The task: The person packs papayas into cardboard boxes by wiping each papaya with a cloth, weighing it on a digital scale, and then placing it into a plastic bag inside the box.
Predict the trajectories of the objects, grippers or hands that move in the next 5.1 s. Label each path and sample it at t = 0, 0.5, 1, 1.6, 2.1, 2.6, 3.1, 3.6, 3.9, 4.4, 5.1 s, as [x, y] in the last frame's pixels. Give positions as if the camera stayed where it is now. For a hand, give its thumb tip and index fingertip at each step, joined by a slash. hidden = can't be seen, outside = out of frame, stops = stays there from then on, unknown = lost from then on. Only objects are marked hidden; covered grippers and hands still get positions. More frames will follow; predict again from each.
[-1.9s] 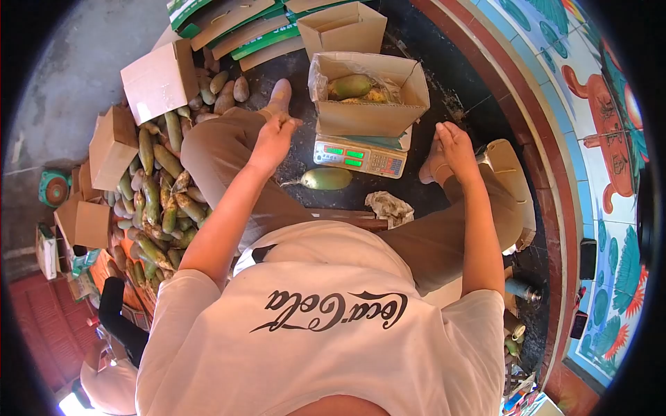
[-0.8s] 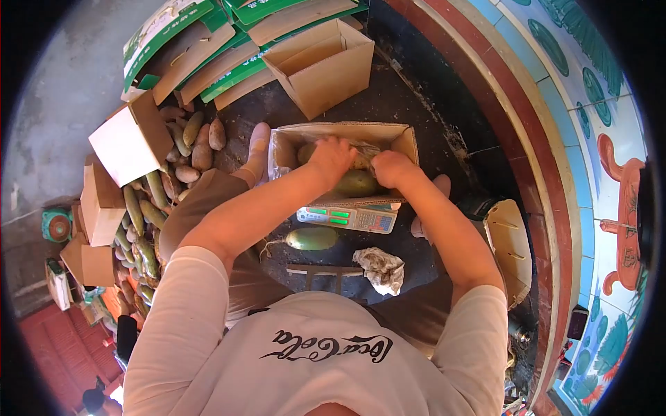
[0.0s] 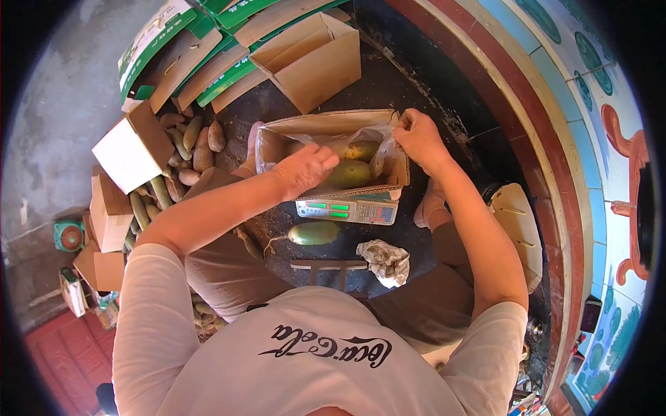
clear plastic bag of papayas: [338, 159] [346, 156] [346, 159] [340, 159] [336, 159] [338, 157] [337, 157] [337, 156] [323, 159] [318, 159] [328, 167]
left hand: [317, 174]/[322, 169] [314, 170]/[318, 164] [319, 169]/[331, 146] [304, 164]/[315, 134] [294, 171]/[293, 139] [326, 157]/[322, 133] [321, 154]/[324, 150] [324, 149]/[326, 143] [264, 135]/[254, 124] [265, 158]/[263, 154] [309, 165]/[302, 145]
right hand: [395, 132]/[401, 131] [406, 123]/[410, 124] [406, 130]/[406, 125] [400, 144]/[395, 141] [402, 134]/[395, 132] [398, 138]/[393, 136] [390, 135]/[388, 133] [388, 148]/[388, 137] [387, 148]/[381, 141] [395, 156]/[394, 154] [421, 137]/[423, 139]

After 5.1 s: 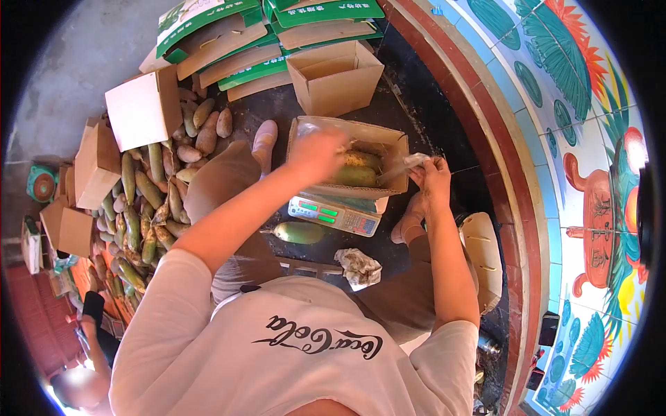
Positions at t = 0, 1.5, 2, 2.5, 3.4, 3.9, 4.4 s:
left hand: [342, 157]/[340, 140] [301, 140]/[296, 130] [274, 111]/[274, 118] [290, 122]/[281, 117] [310, 128]/[290, 137] [322, 134]/[315, 134] [323, 143]/[319, 145]
right hand: [425, 157]/[426, 159] [410, 156]/[414, 151] [439, 156]/[440, 156] [440, 158]/[447, 159] [417, 165]/[421, 155] [399, 161]/[397, 156] [400, 155]/[395, 151]

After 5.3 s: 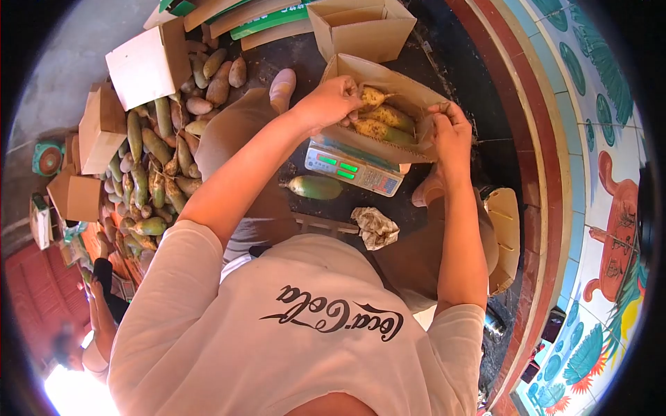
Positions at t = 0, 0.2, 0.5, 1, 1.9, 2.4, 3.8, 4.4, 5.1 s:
left hand: [360, 102]/[358, 102] [363, 109]/[362, 107] [338, 95]/[325, 85] [317, 100]/[311, 73] [370, 101]/[374, 93] [387, 102]/[392, 106] [394, 105]/[391, 111] [374, 114]/[381, 106] [366, 114]/[364, 108]
right hand: [433, 114]/[426, 109] [428, 119]/[422, 113] [459, 131]/[472, 122] [484, 149]/[477, 151] [417, 119]/[420, 107] [384, 115]/[386, 104] [402, 105]/[403, 94] [389, 109]/[389, 110] [397, 100]/[396, 99]

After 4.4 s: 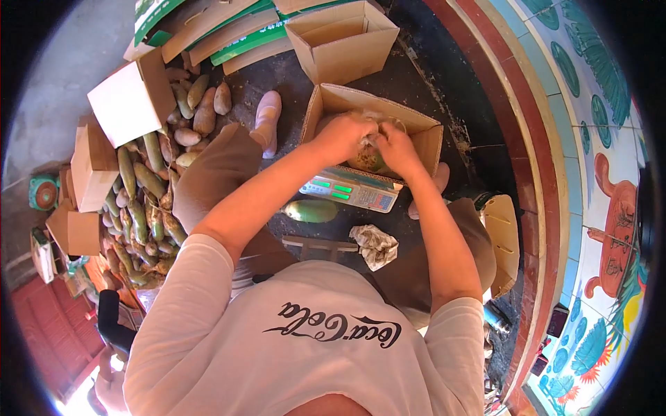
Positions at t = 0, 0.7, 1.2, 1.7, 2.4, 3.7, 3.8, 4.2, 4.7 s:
open brown cardboard box: [370, 135] [370, 135] [370, 135] [370, 135] [370, 135] [372, 137] [372, 136] [509, 210] [455, 376]
clear plastic bag of papayas: [364, 142] [366, 142] [363, 141] [367, 138] [368, 140] [369, 142] [370, 141] [509, 223] [449, 368]
left hand: [363, 141]/[369, 134] [354, 142]/[352, 136] [341, 155]/[335, 153] [381, 155]/[385, 144] [375, 146]/[378, 138] [314, 132]/[299, 126] [308, 134]/[298, 130] [448, 109]/[415, 87] [467, 347]/[468, 334]
right hand: [377, 134]/[378, 133] [385, 123]/[384, 122] [403, 136]/[400, 132] [387, 153]/[390, 153] [386, 150]/[387, 144] [426, 156]/[430, 153] [431, 151]/[435, 153] [543, 266]/[542, 265] [441, 404]/[439, 403]

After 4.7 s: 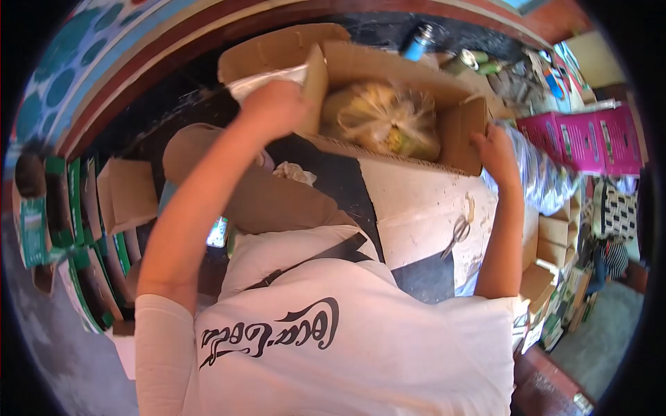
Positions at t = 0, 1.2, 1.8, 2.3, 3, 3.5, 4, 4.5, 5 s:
pale brown cardboard box: [125, 352] [125, 352] [125, 352] [134, 353] [104, 309] [150, 207] [164, 188] stops
translucent white plastic bag: hidden [275, 86] [275, 86] [275, 86] [275, 86] [275, 86] [275, 86] [256, 74] [233, 52]
left hand: [309, 102]/[291, 104] [83, 283]/[87, 277] [156, 339]/[155, 343] [126, 356]/[114, 353] [112, 309]/[106, 307] [160, 197]/[158, 195] [172, 182]/[166, 173] [149, 164]/[135, 152] [206, 50]/[206, 49]
right hand: [475, 133]/[480, 134] [374, 185]/[380, 178] [362, 148]/[373, 146] [118, 154]/[123, 150] [112, 179]/[112, 176] [215, 58]/[217, 58] [266, 72]/[266, 65] [268, 56]/[273, 55] [265, 15]/[264, 12]

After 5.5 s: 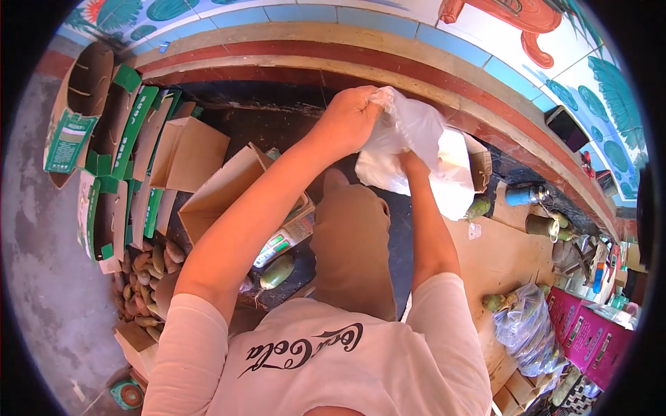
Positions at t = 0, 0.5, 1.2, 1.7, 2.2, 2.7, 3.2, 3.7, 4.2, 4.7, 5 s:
translucent white plastic bag: [408, 130] [241, 159] [197, 247] [223, 251] [220, 249] [227, 245] [226, 241] [233, 256] [230, 257] [185, 268] [176, 253]
left hand: [380, 94]/[385, 102] [149, 178]/[171, 152] [178, 292]/[182, 277] [197, 298]/[188, 290] [224, 263]/[231, 258] [235, 263]/[237, 262] [235, 270]/[238, 272] [224, 277]/[225, 278] [184, 307]/[187, 304] [172, 252]/[149, 237] [126, 268]/[119, 263]
right hand: [398, 150]/[420, 133] [344, 127]/[327, 127] [212, 231]/[218, 233] [240, 218]/[243, 221] [239, 263]/[242, 261] [245, 272]/[245, 271] [252, 271]/[259, 269] [250, 258]/[256, 256] [284, 143]/[285, 145] [135, 248]/[146, 243] [223, 217]/[205, 209]

